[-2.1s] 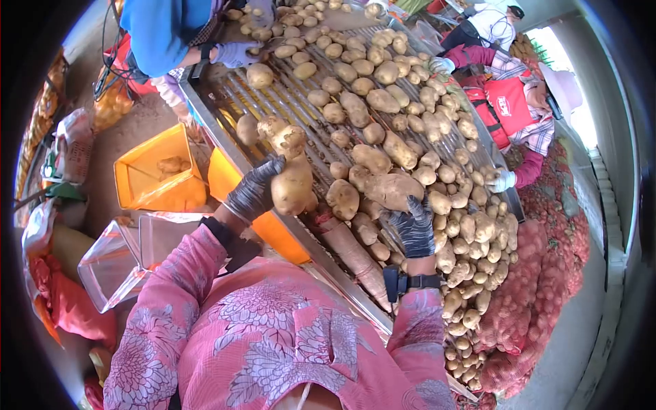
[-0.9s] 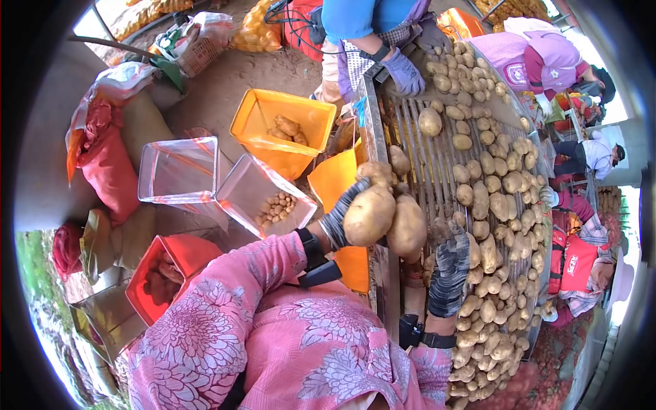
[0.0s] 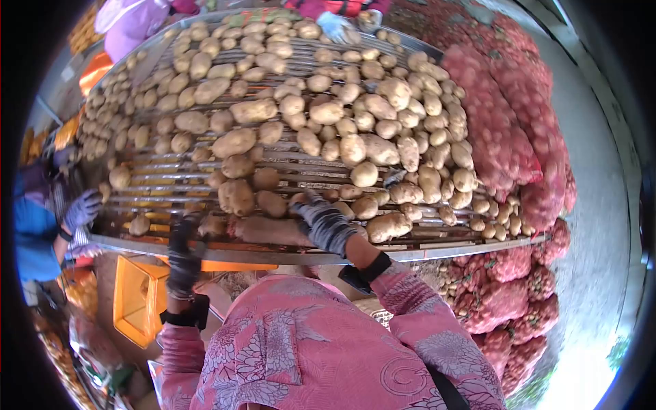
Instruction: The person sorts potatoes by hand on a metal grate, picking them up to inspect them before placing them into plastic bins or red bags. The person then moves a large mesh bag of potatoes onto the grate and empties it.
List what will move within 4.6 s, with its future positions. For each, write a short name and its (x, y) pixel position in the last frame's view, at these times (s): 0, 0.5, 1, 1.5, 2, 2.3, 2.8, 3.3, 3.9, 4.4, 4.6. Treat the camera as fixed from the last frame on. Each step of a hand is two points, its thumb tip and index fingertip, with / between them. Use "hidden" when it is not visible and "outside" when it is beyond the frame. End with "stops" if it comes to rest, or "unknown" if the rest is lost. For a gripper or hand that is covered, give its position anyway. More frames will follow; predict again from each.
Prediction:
oval potato with a stalk: (429, 183) (429, 183) (429, 183) (392, 186) (327, 162) (299, 198) (241, 235) (225, 228) (202, 254) (203, 357) (214, 373)
small round potato knob: hidden hidden hidden hidden (322, 126) (300, 152) (241, 202) (213, 198) (218, 210) (188, 276) (179, 310)
left hand: (201, 242)/(195, 222) (273, 241)/(275, 217) (375, 196)/(384, 178) (268, 178)/(275, 161) (341, 170)/(325, 141) (282, 210)/(303, 175) (232, 244)/(243, 203) (236, 247)/(217, 203) (215, 278)/(183, 243) (206, 377)/(183, 350) (224, 393)/(198, 369)
right hand: (300, 228)/(296, 204) (464, 183)/(478, 180) (441, 180)/(458, 169) (395, 185)/(406, 160) (349, 184)/(359, 137) (323, 171)/(320, 119) (230, 226)/(229, 197) (197, 175)/(207, 192) (201, 180)/(199, 196) (169, 254)/(165, 261) (160, 300)/(157, 302)

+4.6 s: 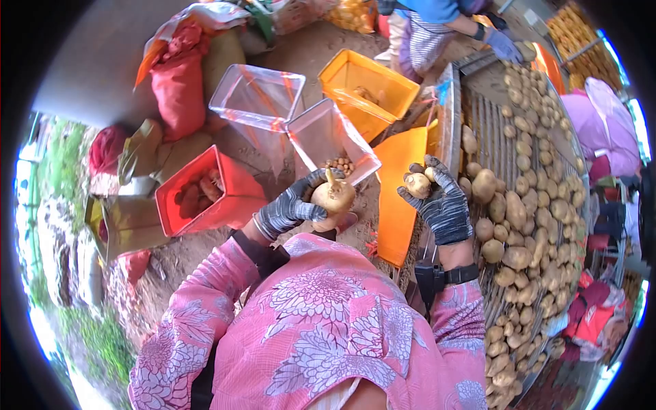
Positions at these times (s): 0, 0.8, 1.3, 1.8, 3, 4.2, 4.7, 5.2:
tape-wrapped roll with red end: (434, 318) (434, 318) (434, 318) (434, 318) (429, 322) (470, 399) (410, 407) (499, 344)
oval potato with a stalk: (333, 196) (368, 193) (466, 234) (463, 189) hidden hidden hidden hidden
left hand: (326, 216)/(342, 176) (376, 223)/(380, 165) (460, 262)/(487, 221) (452, 193)/(476, 182) (440, 290)/(452, 296) (482, 382)/(492, 394) (406, 376)/(409, 386) (458, 309)/(465, 309)
right hand: (437, 171)/(429, 160) (378, 189)/(392, 189) (488, 237)/(475, 237) (511, 236)/(500, 243) outside outside outside (467, 375)/(484, 374)

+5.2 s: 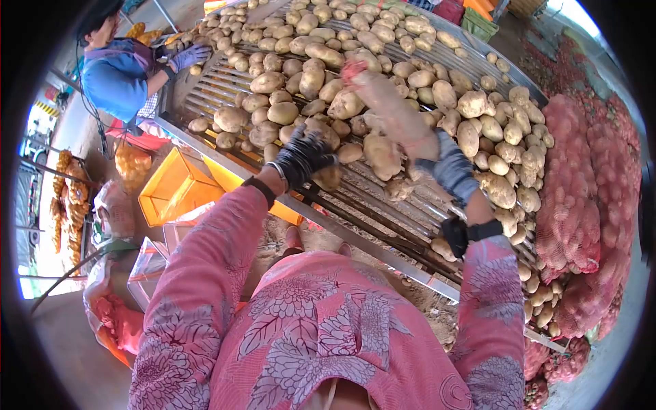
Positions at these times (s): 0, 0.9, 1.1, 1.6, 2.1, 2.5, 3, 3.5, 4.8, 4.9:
tape-wrapped roll with red end: (394, 113) (324, 185) (293, 162) (257, 108) (250, 83) (519, 189) (509, 179) (419, 87) (499, 196) (496, 184)
left hand: (327, 164)/(333, 155) (276, 183)/(268, 144) (253, 154)/(245, 126) (222, 130)/(213, 111) (221, 128)/(203, 111) (215, 135)/(204, 119) (223, 139)/(211, 120) (225, 137)/(213, 119) (229, 144)/(222, 126) (229, 143)/(221, 125)
right hand: (419, 164)/(432, 137) (347, 169)/(340, 159) (316, 147)/(309, 139) (270, 88)/(267, 83) (281, 81)/(284, 70) (507, 192)/(524, 197) (500, 169)/(519, 176) (397, 83)/(420, 78) (500, 177)/(524, 193) (490, 159)/(516, 175)

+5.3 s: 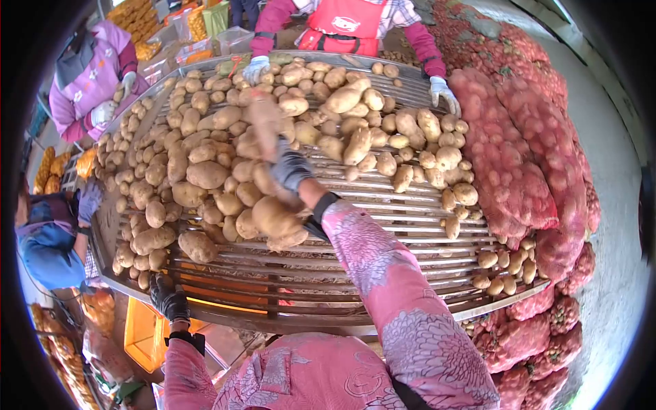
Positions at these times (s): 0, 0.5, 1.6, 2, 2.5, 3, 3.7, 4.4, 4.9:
tape-wrapped roll with red end: (272, 143) hidden (340, 221) (379, 277) stops
left hand: (176, 288)/(159, 274) (183, 291)/(165, 278) (183, 288)/(169, 277) (185, 291)/(170, 279) (187, 291)/(171, 280) (187, 290)/(171, 279) (188, 293)/(176, 279) (196, 293)/(183, 280) (203, 286)/(188, 268)
right hand: (269, 160)/(284, 137) (463, 229)/(463, 219) (368, 252)/(363, 222) (453, 156)/(461, 158) (434, 156)/(446, 161) (374, 174)/(384, 173) (217, 170)/(229, 145) (247, 174)/(255, 153) (239, 200)/(247, 181)

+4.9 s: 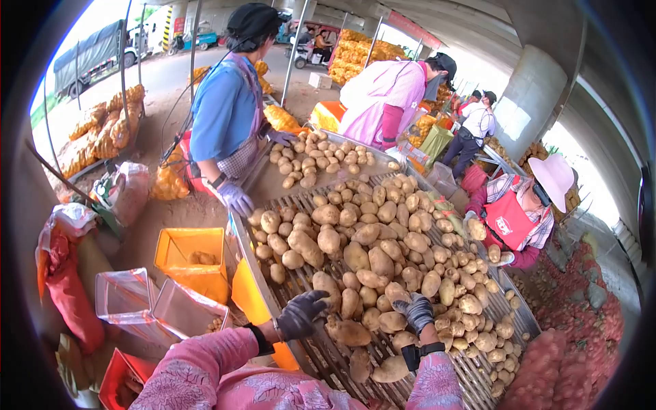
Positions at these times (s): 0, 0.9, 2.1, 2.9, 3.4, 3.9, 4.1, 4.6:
huge lumpy double potato: hidden hidden (349, 312) (336, 325) (278, 312) (220, 287) (205, 248) hidden
small round broken potato piece: hidden hidden hidden hidden (355, 313) (340, 312) (335, 305) (273, 313)
left hand: (324, 320)/(330, 302) (127, 381)/(124, 377) (346, 307)/(361, 309) (336, 345)/(348, 322) (266, 315)/(292, 302) (212, 278)/(223, 276) (216, 254)/(217, 251) (262, 293)/(282, 300)
right hand: (392, 304)/(402, 298) (430, 339)/(430, 339) (391, 319)/(396, 302) (356, 305)/(363, 296) (368, 293)/(350, 302) (354, 294)/(336, 303) (360, 288)/(335, 293) (388, 327)/(401, 311)

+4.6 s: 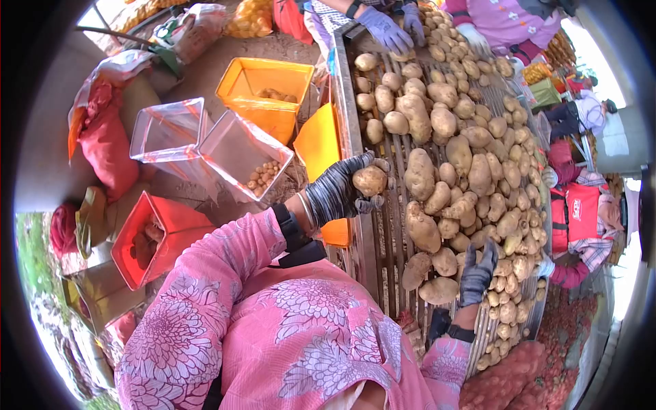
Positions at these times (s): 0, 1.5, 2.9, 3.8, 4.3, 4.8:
long curved potato: (414, 117) (414, 117) (418, 121) (205, 207) (462, 19) (462, 19)
left hand: (366, 150)/(386, 167) (154, 210)/(156, 207) (400, 98)/(424, 113) (211, 186)/(239, 185) (348, 84)/(353, 82) (457, 157)/(474, 159)
right hand: (468, 249)/(484, 239) (453, 270)/(469, 273) (456, 275)/(470, 273) (460, 272)/(469, 273) (455, 273)/(474, 279) (459, 272)/(479, 273)

